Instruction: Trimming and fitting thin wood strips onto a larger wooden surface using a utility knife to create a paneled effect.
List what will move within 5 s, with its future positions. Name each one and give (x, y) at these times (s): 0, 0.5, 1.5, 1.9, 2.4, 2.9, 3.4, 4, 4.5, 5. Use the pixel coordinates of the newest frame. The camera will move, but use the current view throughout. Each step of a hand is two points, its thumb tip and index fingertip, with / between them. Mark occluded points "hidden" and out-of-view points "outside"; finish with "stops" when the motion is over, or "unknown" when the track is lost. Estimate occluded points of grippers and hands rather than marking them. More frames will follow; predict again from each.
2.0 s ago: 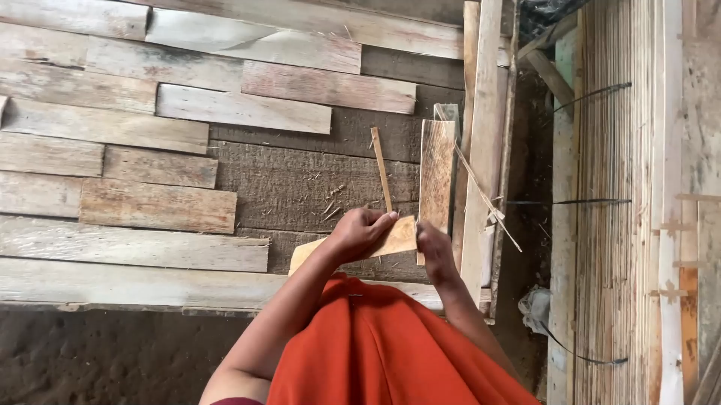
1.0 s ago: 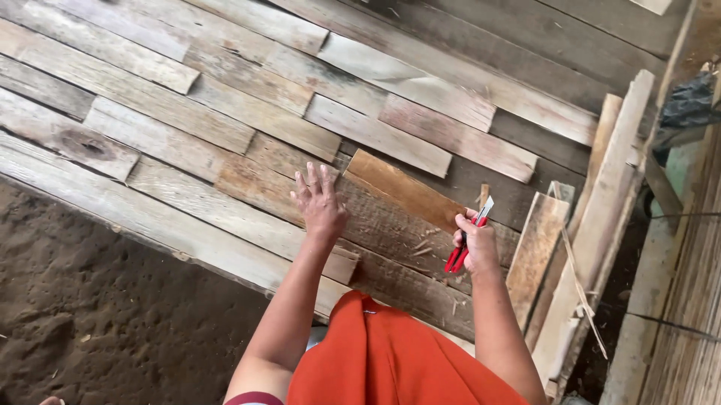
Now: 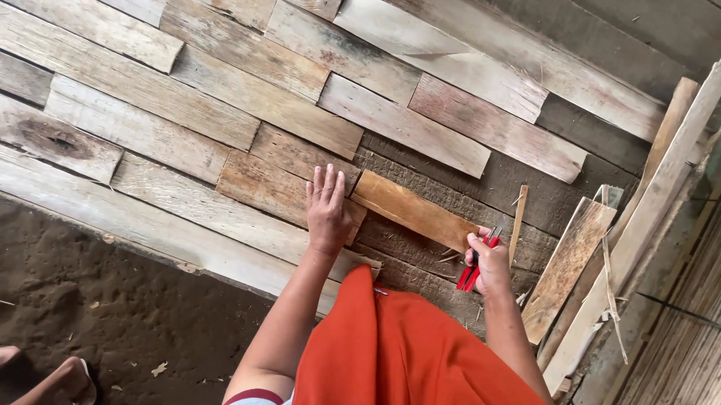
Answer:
red utility knife: (479, 260) (479, 252) (435, 213) (477, 233) (434, 234) (432, 226) (422, 228) (423, 228) (442, 225) (446, 235)
short orange-brown wood strip: (415, 211) (418, 211) (409, 208) (480, 190) (441, 206) (421, 207) (415, 207) (416, 209) (412, 206) (413, 205)
left hand: (339, 202)/(343, 174) (359, 201)/(356, 178) (358, 195)/(354, 176) (345, 199)/(348, 174) (345, 202)/(350, 175) (344, 201)/(351, 175) (356, 196)/(352, 174) (360, 197)/(353, 174) (362, 196)/(357, 174) (362, 203)/(365, 179)
right hand: (469, 237)/(474, 231) (468, 234)/(473, 230) (414, 226)/(427, 204) (469, 214)/(475, 207) (424, 237)/(432, 219) (418, 226)/(422, 202) (408, 227)/(410, 203) (410, 229)/(410, 203) (427, 235)/(436, 202) (433, 238)/(435, 206)

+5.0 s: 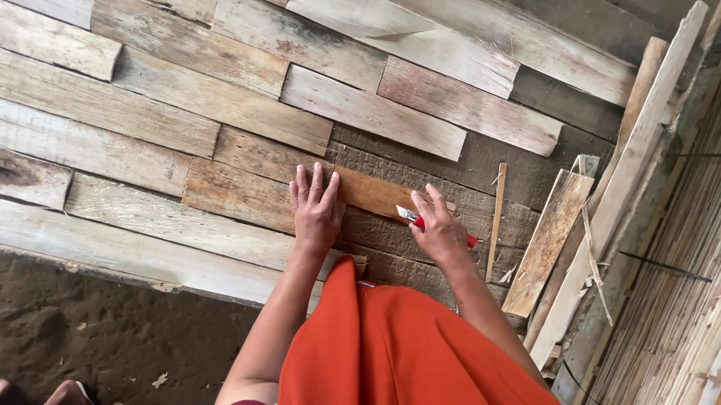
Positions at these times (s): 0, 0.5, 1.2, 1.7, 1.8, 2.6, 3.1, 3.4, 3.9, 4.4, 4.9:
red utility knife: (426, 224) (419, 225) (438, 240) (525, 282) (526, 286) (571, 300) (587, 289) (567, 288) (548, 270) (558, 270) (628, 295)
grey-green wood strip: (586, 165) (586, 165) (586, 165) (586, 165) (586, 165) (586, 165) (586, 165) (586, 165) (550, 223) (555, 224) (639, 247)
short mottled brown wood strip: (548, 243) (548, 243) (548, 243) (544, 244) (543, 251) (526, 275) (529, 262) (525, 260) (515, 256) (521, 263) (553, 256)
long pale wood strip: (617, 186) (617, 186) (617, 186) (617, 186) (617, 186) (617, 234) (616, 230) (626, 198) stops
left hand: (337, 200)/(337, 175) (377, 217)/(390, 200) (387, 213)/(389, 199) (466, 287)/(472, 280) (473, 290)/(484, 281) (510, 291)/(507, 279) (511, 280)/(509, 263) (508, 279)/(504, 262) (504, 277)/(498, 260) (505, 284)/(501, 263) (511, 257)/(529, 263)
right hand: (413, 228)/(412, 195) (415, 222)/(406, 203) (433, 241)/(436, 221) (509, 279)/(540, 264) (509, 285)/(544, 266) (559, 295)/(575, 292) (569, 288)/(589, 280) (551, 279)/(560, 278) (534, 263)/(544, 261) (551, 265)/(556, 264) (637, 273)/(639, 273)

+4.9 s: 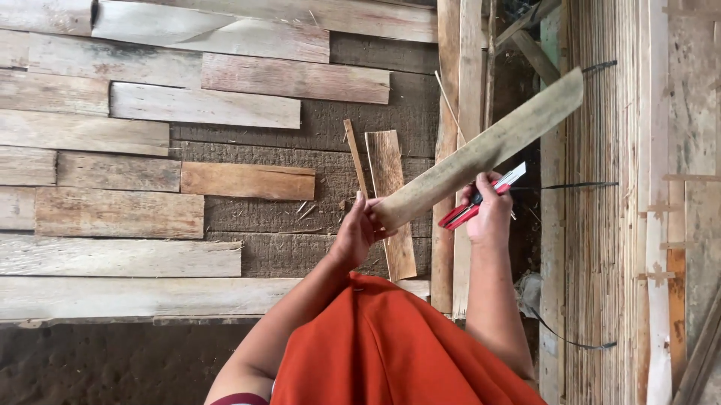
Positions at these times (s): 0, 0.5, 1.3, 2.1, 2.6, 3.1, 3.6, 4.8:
red utility knife: (481, 198) (461, 204) (366, 218) (385, 178) (339, 163) (348, 162) (345, 160) (324, 166)
grey-green wood strip: (479, 152) (453, 168) (316, 141) (263, 153) (258, 134) (275, 148) (258, 139) (256, 140)
left hand: (357, 192)/(389, 198) (369, 238)/(372, 225) (351, 205)/(345, 202) (311, 187)/(304, 188) (264, 188)/(267, 163) (160, 159)/(158, 137) (182, 144)/(167, 131) (221, 154)/(216, 144)
right hand: (479, 174)/(483, 174) (453, 181)/(468, 182) (350, 215)/(363, 185) (365, 190)/(373, 176) (333, 178)/(326, 136) (337, 172)/(331, 136) (335, 168)/(329, 132) (318, 167)/(297, 149)

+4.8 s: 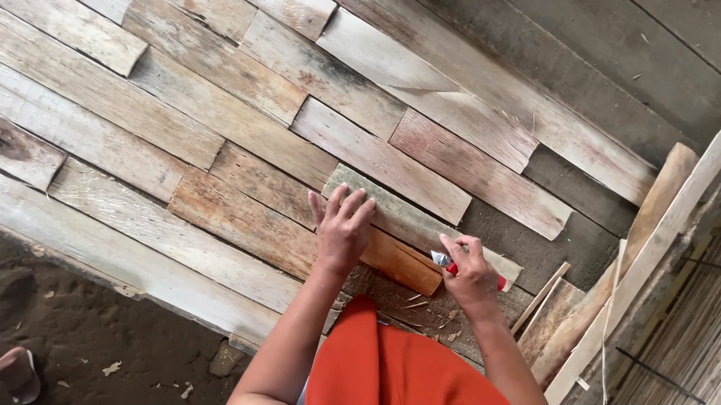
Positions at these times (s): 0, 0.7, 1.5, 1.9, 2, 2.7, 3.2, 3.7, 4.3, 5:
red utility knife: (457, 269) (451, 264) (455, 261) (454, 261) (457, 259) (471, 235) (446, 252) stops
left hand: (370, 212)/(372, 203) (381, 209)/(375, 201) (393, 217)/(392, 191) (404, 221)/(394, 185) (405, 222)/(395, 185) (404, 223)/(404, 188) (403, 226)/(398, 181) (339, 185)/(327, 153) (338, 185)/(327, 155) (394, 197)/(396, 162)
right hand: (448, 262)/(440, 238) (445, 258)/(443, 236) (447, 256)/(447, 238) (443, 254)/(445, 235) (441, 252)/(446, 235) (459, 229)/(467, 218) (433, 249)/(432, 228) (418, 254)/(434, 224) (423, 253)/(436, 222) (428, 251)/(431, 222)

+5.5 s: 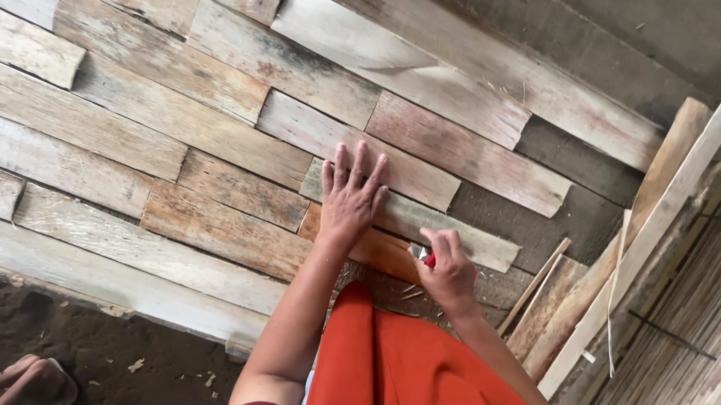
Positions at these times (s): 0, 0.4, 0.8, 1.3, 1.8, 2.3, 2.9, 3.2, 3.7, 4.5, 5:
red utility knife: (431, 260) (425, 281) (425, 278) (426, 274) (452, 215) (440, 230) (451, 234) (450, 239) (447, 239) (447, 291) (442, 287)
left hand: (387, 189)/(387, 156) (388, 187)/(387, 155) (388, 188)/(387, 156) (386, 188)/(388, 157) (386, 188)/(387, 157) (387, 188)/(386, 158) (386, 187)/(388, 156) (386, 185)/(387, 155) (388, 188)/(387, 156) (303, 241)/(293, 226) (302, 240)/(297, 235)
right hand: (415, 255)/(420, 227) (398, 280)/(410, 246) (402, 277)/(411, 244) (406, 266)/(418, 242) (435, 208)/(448, 185) (423, 226)/(435, 216) (432, 231)/(447, 229) (433, 236)/(448, 226) (433, 240)/(446, 227) (424, 288)/(437, 281) (420, 286)/(435, 281)

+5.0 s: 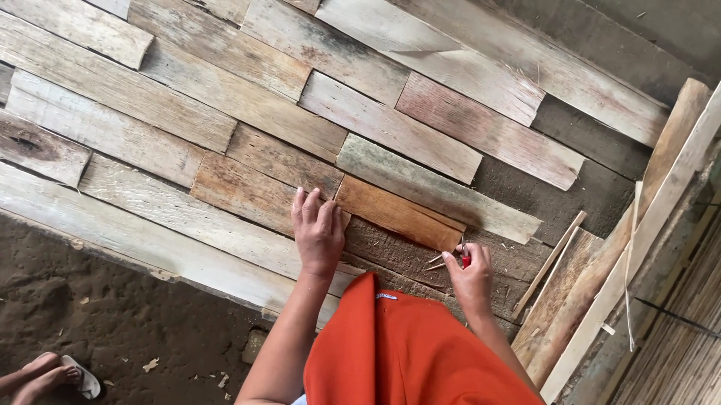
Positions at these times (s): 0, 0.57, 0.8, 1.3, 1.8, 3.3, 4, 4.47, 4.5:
red utility knife: (465, 260) (462, 259) (465, 256) (492, 292) (546, 352) (578, 345) (614, 350) stops
long tan-brown wood strip: (620, 231) (620, 231) (620, 231) (620, 231) (620, 231) (608, 250) (570, 211) (577, 224) (575, 223)
long pale wood strip: (644, 225) (644, 225) (644, 225) (644, 225) (644, 225) (618, 257) (612, 234) (621, 244) (622, 245)
left hand: (338, 207)/(334, 202) (338, 205)/(334, 202) (337, 207)/(335, 203) (432, 262)/(444, 255) (504, 325)/(509, 318) (579, 336)/(574, 327) (529, 302)/(534, 294) (531, 315)/(536, 307) (530, 315)/(535, 306)
right hand: (444, 260)/(459, 254) (443, 258)/(458, 255) (446, 258)/(460, 252) (484, 288)/(493, 286) (538, 334)/(554, 333) (574, 340)/(582, 337) (596, 340)/(599, 331) stops

